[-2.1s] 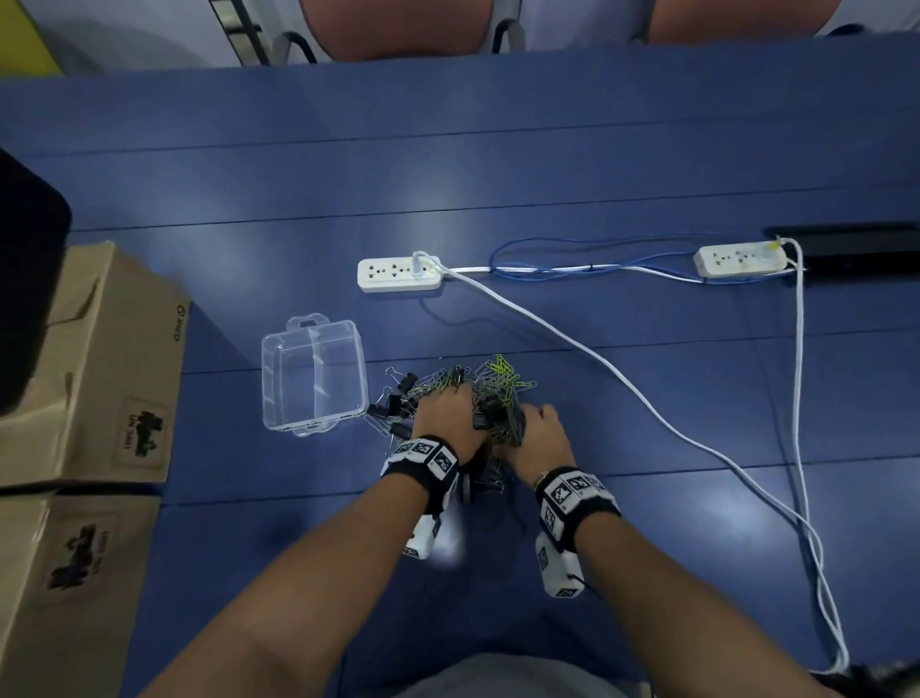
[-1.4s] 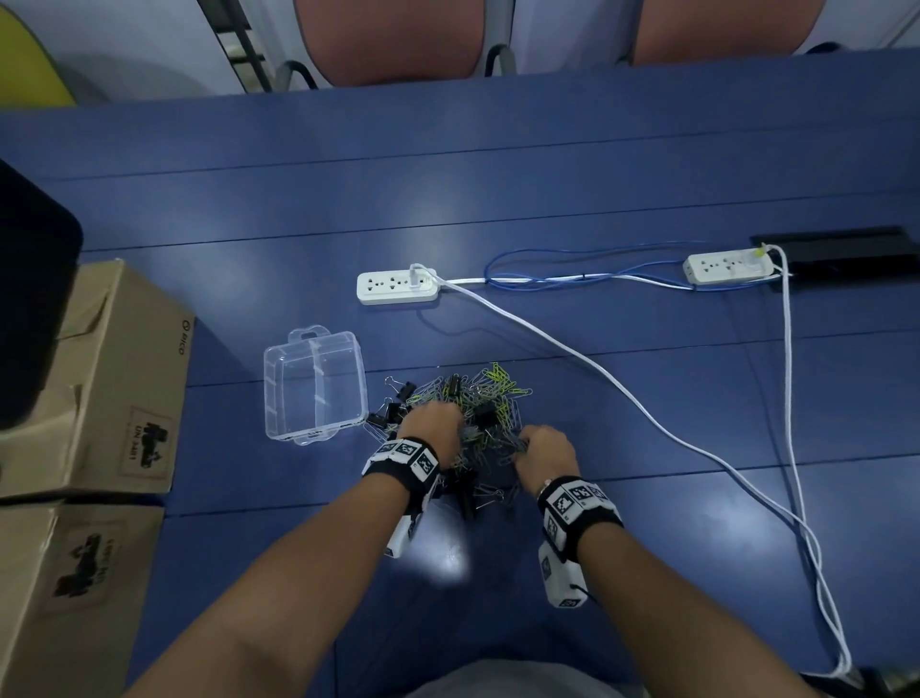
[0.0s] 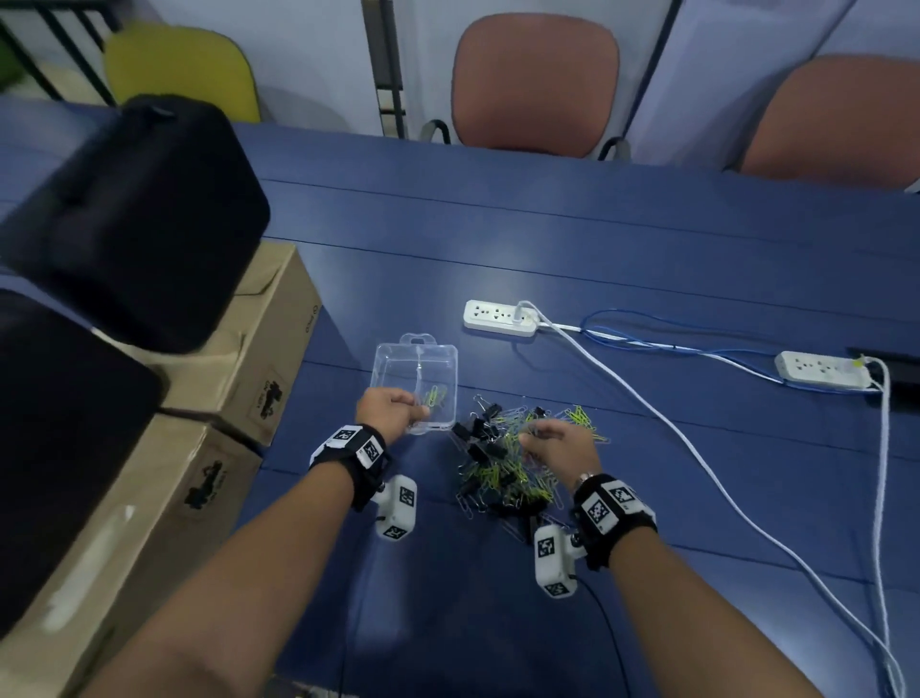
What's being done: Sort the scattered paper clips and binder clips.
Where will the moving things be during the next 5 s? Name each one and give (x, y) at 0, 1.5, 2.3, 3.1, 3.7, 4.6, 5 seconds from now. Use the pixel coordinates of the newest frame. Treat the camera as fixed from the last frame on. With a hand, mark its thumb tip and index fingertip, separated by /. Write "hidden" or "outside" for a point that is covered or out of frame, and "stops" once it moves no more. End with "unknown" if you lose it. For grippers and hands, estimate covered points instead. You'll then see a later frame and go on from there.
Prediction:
small bunch of green paper clips: (433, 397) hidden (391, 387) (391, 387) (391, 387) (391, 387) hidden
small bunch of green and silver paper clips: hidden hidden hidden hidden (555, 474) (474, 377) (395, 330)
small bunch of green and silver paper clips: hidden hidden hidden hidden (592, 504) (541, 424) (470, 373)
left hand: (430, 413)/(420, 413) (412, 386)/(420, 385) (555, 497)/(554, 455) (533, 480)/(545, 481) (554, 480)/(557, 479) (479, 394)/(472, 387) (402, 345)/(395, 339)
right hand: (522, 441)/(522, 439) (466, 370)/(461, 370) (567, 531)/(601, 503) (599, 521)/(592, 515) (596, 512)/(592, 508) (537, 434)/(541, 424) (471, 386)/(473, 374)

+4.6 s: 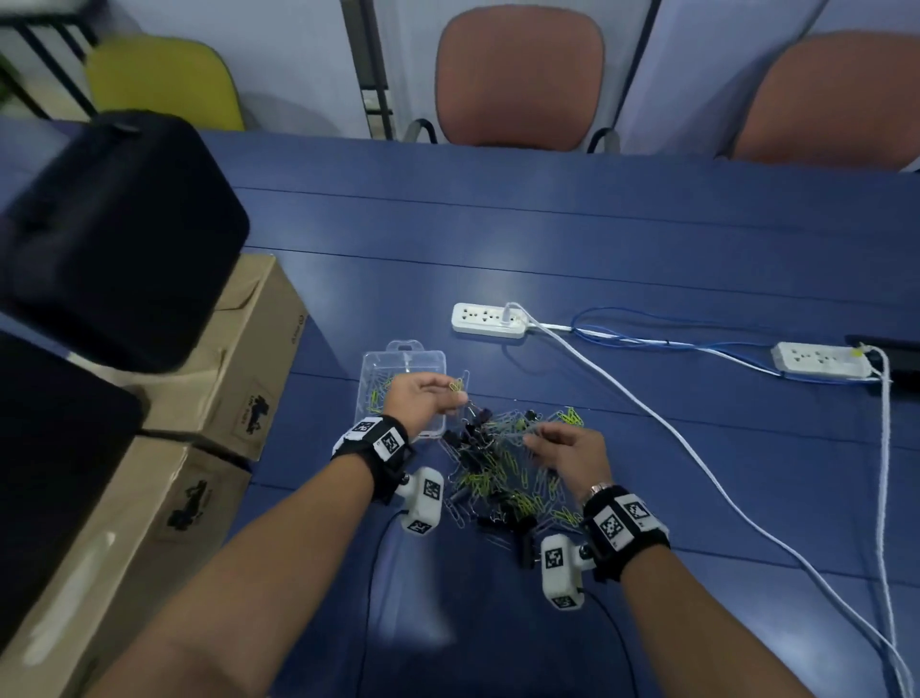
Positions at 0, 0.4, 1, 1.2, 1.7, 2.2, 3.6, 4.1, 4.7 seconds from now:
small bunch of green and silver paper clips: (459, 384) (377, 339) (354, 334) (351, 335) (358, 343) hidden hidden hidden hidden
small bunch of green and silver paper clips: (529, 430) (454, 380) (422, 367) (421, 367) (422, 376) (387, 378) hidden hidden hidden
left hand: (465, 402)/(458, 394) (385, 355)/(378, 349) (361, 348)/(353, 344) (358, 347)/(348, 343) (364, 354)/(358, 353) (336, 384)/(348, 380) (493, 483)/(511, 477) (486, 491)/(496, 495) (485, 493)/(498, 452)
right hand: (526, 441)/(528, 430) (456, 394)/(458, 381) (424, 379)/(425, 368) (425, 381)/(425, 369) (425, 380)/(428, 370) (385, 382)/(392, 376) (561, 546)/(582, 512) (569, 519)/(562, 519) (578, 514)/(570, 515)

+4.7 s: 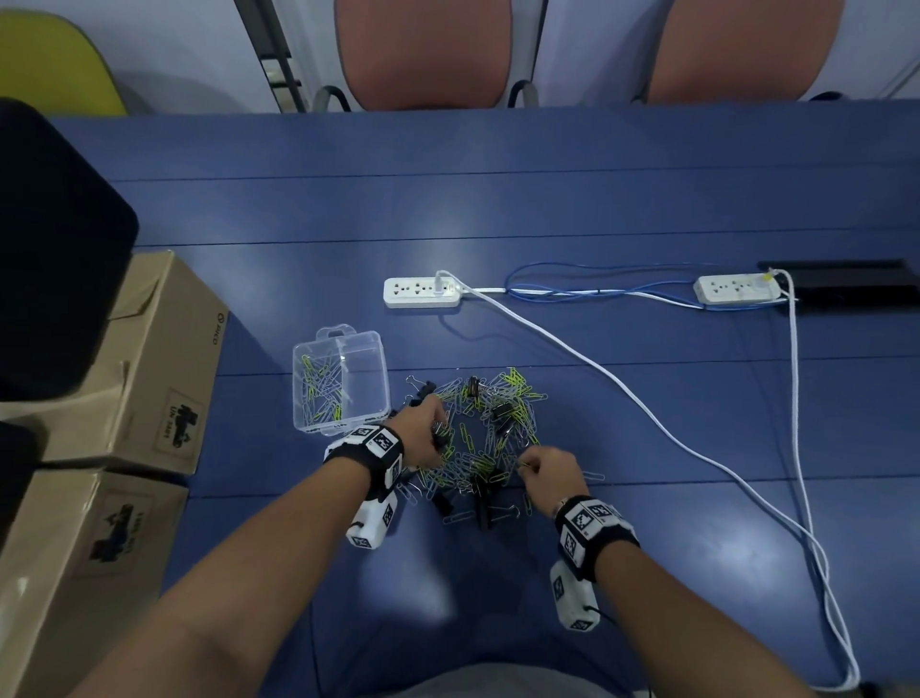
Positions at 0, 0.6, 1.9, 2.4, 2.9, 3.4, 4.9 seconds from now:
small bunch of silver paper clips: hidden hidden hidden (512, 444) (426, 392) (329, 377) hidden
left hand: (433, 464)/(442, 423) (436, 468)/(441, 418) (452, 438)/(469, 445) (458, 426)/(458, 429) (320, 378)/(330, 385) (291, 380)/(309, 372) unknown
right hand: (527, 469)/(520, 471) (525, 467)/(520, 470) (511, 461)/(509, 459) (515, 451)/(515, 453) (428, 404)/(427, 396) (327, 388)/(329, 385) unknown

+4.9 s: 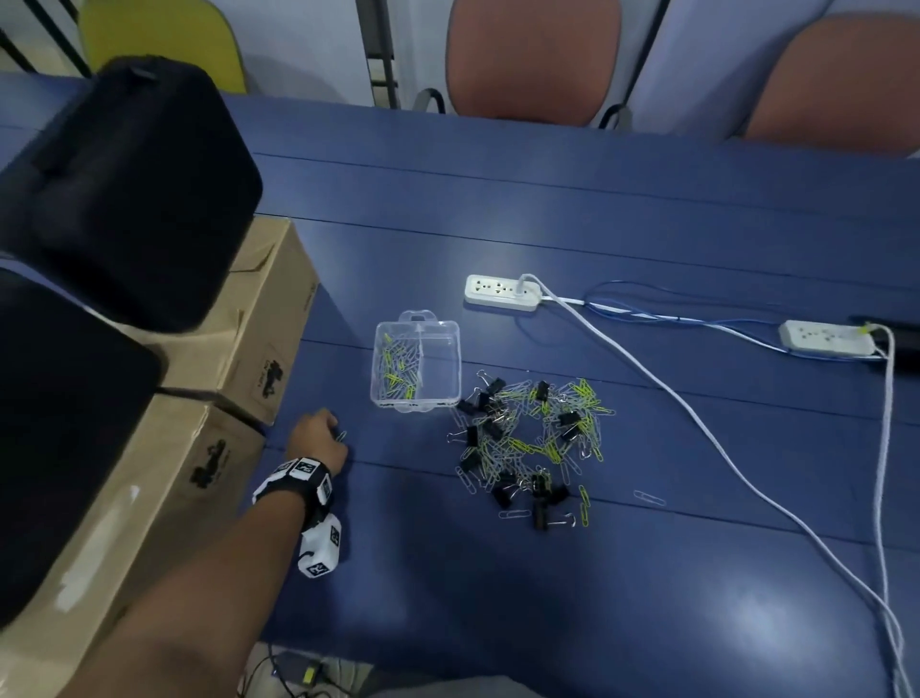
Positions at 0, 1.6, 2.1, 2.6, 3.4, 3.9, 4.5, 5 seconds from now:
small bunch of paper clips: hidden hidden hidden hidden hidden hidden (578, 433) (480, 384)

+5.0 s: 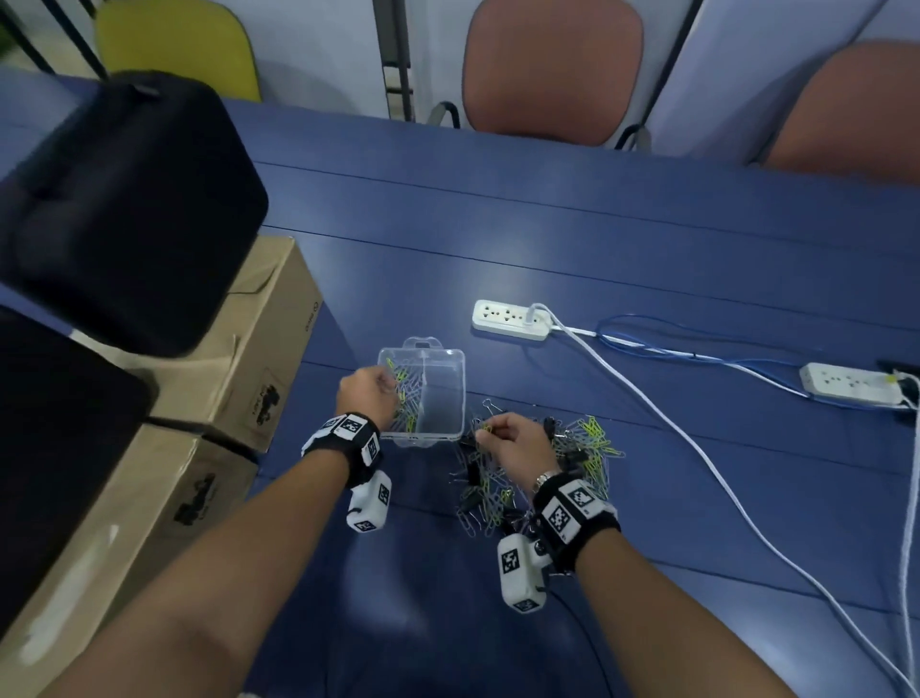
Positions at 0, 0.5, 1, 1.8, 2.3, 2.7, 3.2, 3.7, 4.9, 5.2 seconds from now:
pile of mixed paper clips and binder clips: (506, 482) (506, 482) (506, 482) (506, 482) (564, 481) (562, 484) (547, 484) (538, 485) (523, 496) (523, 496)
small bunch of paper clips: (484, 423) (403, 380) hidden hidden hidden hidden hidden hidden hidden hidden
left hand: (385, 395)/(393, 396) (365, 374)/(373, 375) (384, 376)/(390, 374) (510, 443)/(525, 422) (572, 465)/(578, 433) (539, 461)/(538, 458) (551, 439)/(548, 423) (546, 490)/(548, 468) (550, 435)/(553, 437) (541, 429)/(542, 429)
right hand: (478, 436)/(483, 433) (398, 381)/(408, 379) (427, 378)/(419, 371) (600, 472)/(595, 445) (600, 456)/(589, 441) (601, 466)/(597, 456) (570, 488)/(577, 468) (567, 510)/(558, 502) (620, 469)/(614, 472) (617, 463)/(616, 460)

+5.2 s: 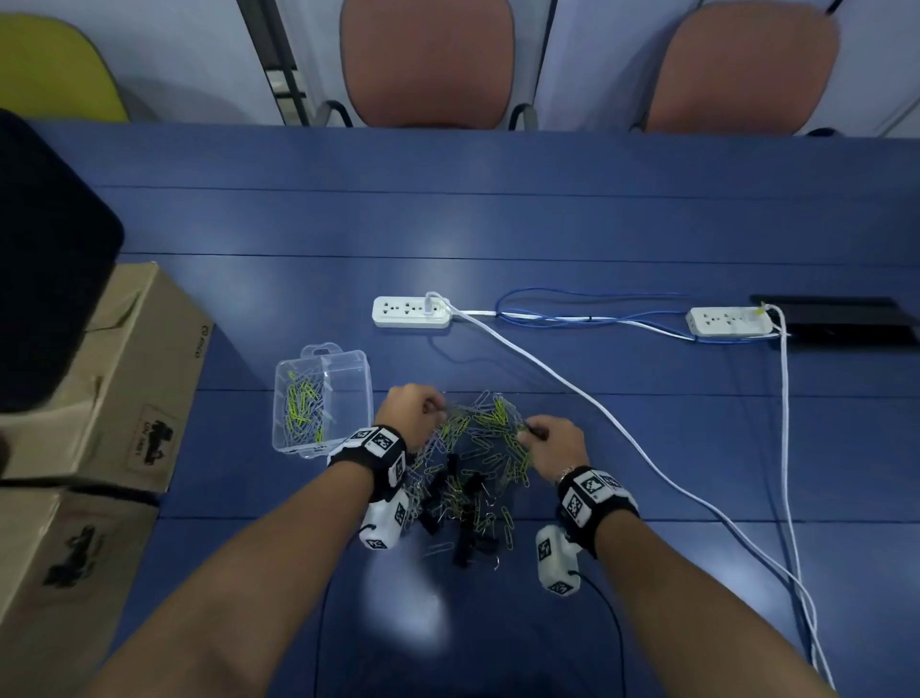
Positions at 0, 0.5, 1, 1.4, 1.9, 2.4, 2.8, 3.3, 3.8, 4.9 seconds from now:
tangle of green and silver paper clips: (451, 417) (352, 398) (292, 398) hidden hidden hidden hidden hidden hidden hidden
tangle of green and silver paper clips: (510, 426) (454, 416) (355, 416) (300, 402) hidden hidden hidden hidden hidden hidden
bunch of green paper clips: hidden hidden hidden hidden hidden hidden hidden hidden (492, 444) (432, 408)
left hand: (443, 415)/(444, 415) (344, 411)/(342, 406) (305, 399)/(288, 417) (251, 406)/(257, 405) (304, 389)/(313, 387) (416, 434)/(436, 406) (437, 446)/(452, 410) (441, 433)/(449, 435) (454, 416)/(453, 412) (333, 398)/(325, 396)
right hand: (521, 434)/(522, 431) (461, 429)/(462, 431) (349, 423)/(350, 420) (285, 405)/(305, 393) (361, 399)/(352, 397) (495, 435)/(484, 391) (492, 460)/(484, 412) (494, 453)/(492, 433) (503, 455)/(500, 448) (432, 421)/(437, 428)

